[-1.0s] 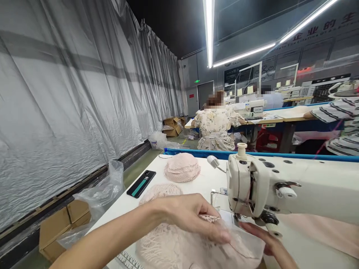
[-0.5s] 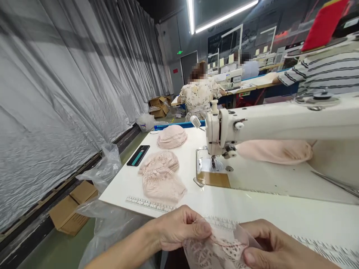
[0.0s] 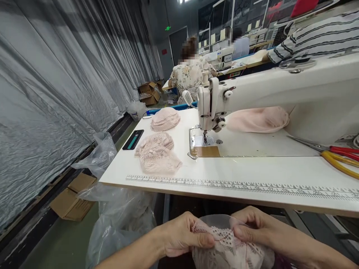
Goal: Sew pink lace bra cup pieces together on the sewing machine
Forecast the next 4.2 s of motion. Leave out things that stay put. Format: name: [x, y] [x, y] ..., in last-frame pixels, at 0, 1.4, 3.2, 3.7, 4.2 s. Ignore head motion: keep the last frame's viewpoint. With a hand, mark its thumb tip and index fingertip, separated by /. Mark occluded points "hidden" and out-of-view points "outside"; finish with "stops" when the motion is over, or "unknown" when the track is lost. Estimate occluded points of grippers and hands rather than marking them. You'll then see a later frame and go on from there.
pink lace bra cup piece with mesh lining: [224, 244] [207, 232] [203, 237] [213, 253] [210, 246]
left hand: [213, 237]/[222, 242] [207, 223]/[209, 236] [196, 243]/[189, 245] [206, 246]/[202, 254] [204, 240]/[200, 242]
right hand: [233, 232]/[249, 245] [223, 221]/[218, 218] unknown

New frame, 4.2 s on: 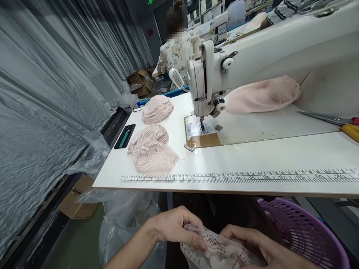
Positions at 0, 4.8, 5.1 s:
pink lace bra cup piece with mesh lining: [155, 159] [202, 243] [200, 246]
left hand: [209, 250]/[204, 246] [189, 240]/[198, 241] [188, 240]/[192, 248]
right hand: [235, 268]/[226, 254] [215, 249]/[211, 241] outside/[197, 242]

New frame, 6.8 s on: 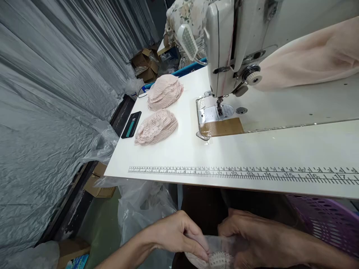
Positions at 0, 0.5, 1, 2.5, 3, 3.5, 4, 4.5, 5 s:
pink lace bra cup piece with mesh lining: [219, 253] [219, 256] [187, 214] [211, 246] [210, 246] [213, 248] stops
left hand: [216, 264]/[213, 257] outside/[210, 261] [184, 193]/[180, 201] [201, 257]/[204, 253] outside/[199, 250] [211, 260]/[215, 255] [210, 253]/[213, 249] outside/[208, 256] [197, 257]/[206, 252]
right hand: outside/[226, 251] [234, 264]/[237, 266] [191, 226]/[180, 209] [216, 248]/[233, 254] [216, 250]/[232, 254] [219, 255]/[229, 255] [217, 252]/[225, 257] [218, 243]/[228, 250] [229, 244]/[244, 253]

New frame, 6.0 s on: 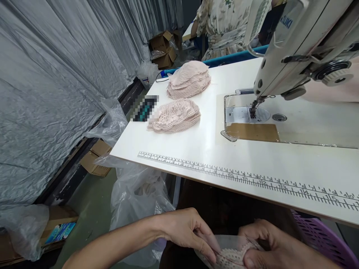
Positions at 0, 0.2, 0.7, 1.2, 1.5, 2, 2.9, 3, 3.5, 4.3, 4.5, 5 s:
pink lace bra cup piece with mesh lining: [231, 253] [233, 253] [231, 251] [235, 248] [239, 248] [239, 248] [254, 254] [261, 258] [260, 261] [260, 267] [257, 263] [254, 265]
left hand: outside/[222, 258] outside/[226, 257] outside/[222, 256] outside/[230, 260] outside/[227, 257] outside/[229, 258] outside/[241, 260] outside/[246, 264] outside/[245, 263] outside/[248, 266] outside/[237, 262] [228, 268]/[236, 268]
right hand: [237, 260]/[252, 266] [235, 260]/[248, 265] [235, 258]/[252, 260] [240, 258]/[246, 261] outside/[248, 263] [247, 257]/[246, 256] [255, 250]/[264, 262] [262, 248]/[270, 260] [272, 251]/[284, 261] outside outside outside

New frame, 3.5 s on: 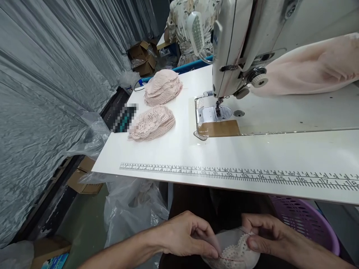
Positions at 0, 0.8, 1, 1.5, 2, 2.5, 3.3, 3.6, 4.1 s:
pink lace bra cup piece with mesh lining: [234, 250] [233, 256] [231, 252] [227, 255] [229, 255] [230, 251] [227, 254] [224, 252] [226, 254]
left hand: [230, 267]/[223, 256] [226, 265]/[226, 258] [215, 266]/[219, 257] [209, 265]/[217, 263] outside/[227, 262] outside/[230, 260] [220, 268]/[217, 259] outside/[215, 262] outside/[221, 266]
right hand: [243, 238]/[257, 245] outside [243, 260]/[256, 262] [247, 260]/[257, 261] [239, 263]/[249, 266] [235, 262]/[243, 264] [241, 268]/[235, 256] [233, 264]/[239, 268] [227, 254]/[229, 264]

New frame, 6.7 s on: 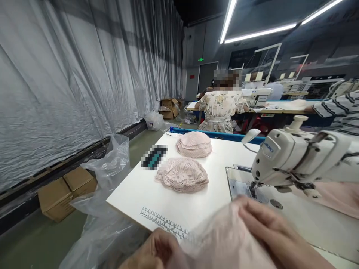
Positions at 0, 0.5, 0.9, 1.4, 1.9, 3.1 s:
pink lace bra cup piece with mesh lining: [224, 243] [194, 138] [196, 143] [193, 143] stops
pink lace bra cup piece: [182, 173] [182, 173] [182, 173] [190, 176] [187, 174] [185, 172]
left hand: [153, 262]/[183, 251] [189, 130]/[181, 122] [189, 137]/[186, 134] [193, 167]/[196, 163] [185, 166]/[186, 170] [179, 161]/[179, 160]
right hand: [229, 192]/[230, 207] [204, 123]/[204, 124] [205, 131]/[207, 130] [197, 156]/[197, 158] [202, 177]/[201, 177] [196, 166]/[193, 167]

